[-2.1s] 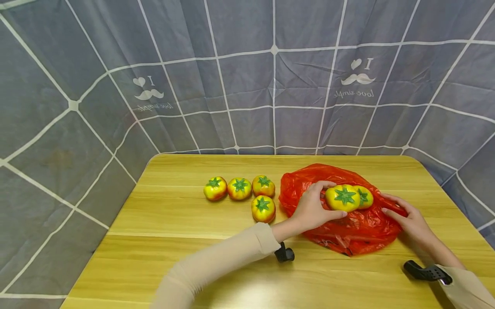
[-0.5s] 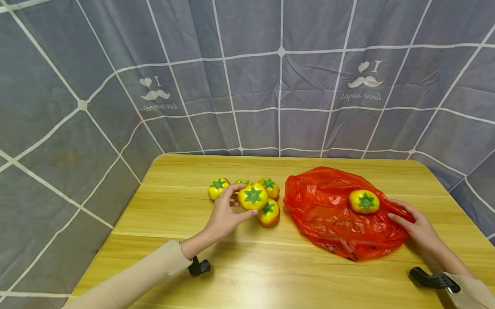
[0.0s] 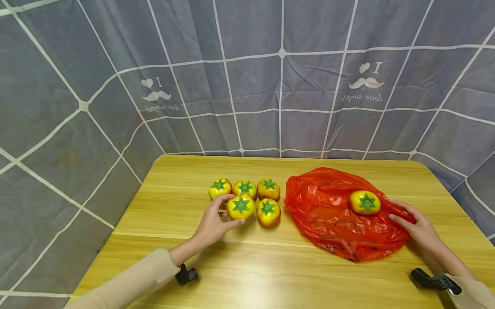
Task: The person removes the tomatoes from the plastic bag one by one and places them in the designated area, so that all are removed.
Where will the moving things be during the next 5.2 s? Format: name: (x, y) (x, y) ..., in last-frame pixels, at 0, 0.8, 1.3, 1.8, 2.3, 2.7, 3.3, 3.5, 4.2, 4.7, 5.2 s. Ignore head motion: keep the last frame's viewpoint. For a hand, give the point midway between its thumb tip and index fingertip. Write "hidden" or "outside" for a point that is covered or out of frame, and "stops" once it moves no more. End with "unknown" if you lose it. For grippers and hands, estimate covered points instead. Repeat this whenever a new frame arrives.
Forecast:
left hand: (237, 209) (238, 217) (239, 214) (237, 212) (233, 208) (233, 199) (255, 191) (265, 189) (303, 189) (332, 192) (359, 191)

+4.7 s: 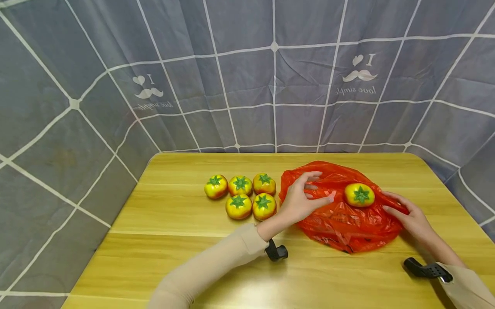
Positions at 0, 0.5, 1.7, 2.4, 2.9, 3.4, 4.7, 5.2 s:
yellow tomato with green top: (360, 195) (360, 195) (360, 194) (360, 194) (361, 196) (360, 195) (344, 189) (334, 191)
left hand: (326, 185) (353, 184) (359, 189) (357, 193) (358, 194) (357, 193) (341, 189) (332, 191)

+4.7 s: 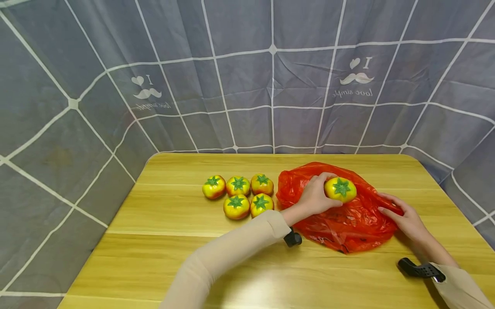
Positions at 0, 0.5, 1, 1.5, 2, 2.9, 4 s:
yellow tomato with green top: (340, 190) (331, 191) (321, 195) (303, 194) (275, 193) (228, 200) (206, 211)
left hand: (338, 190) (329, 191) (317, 195) (299, 194) (272, 194) (223, 201) (201, 212)

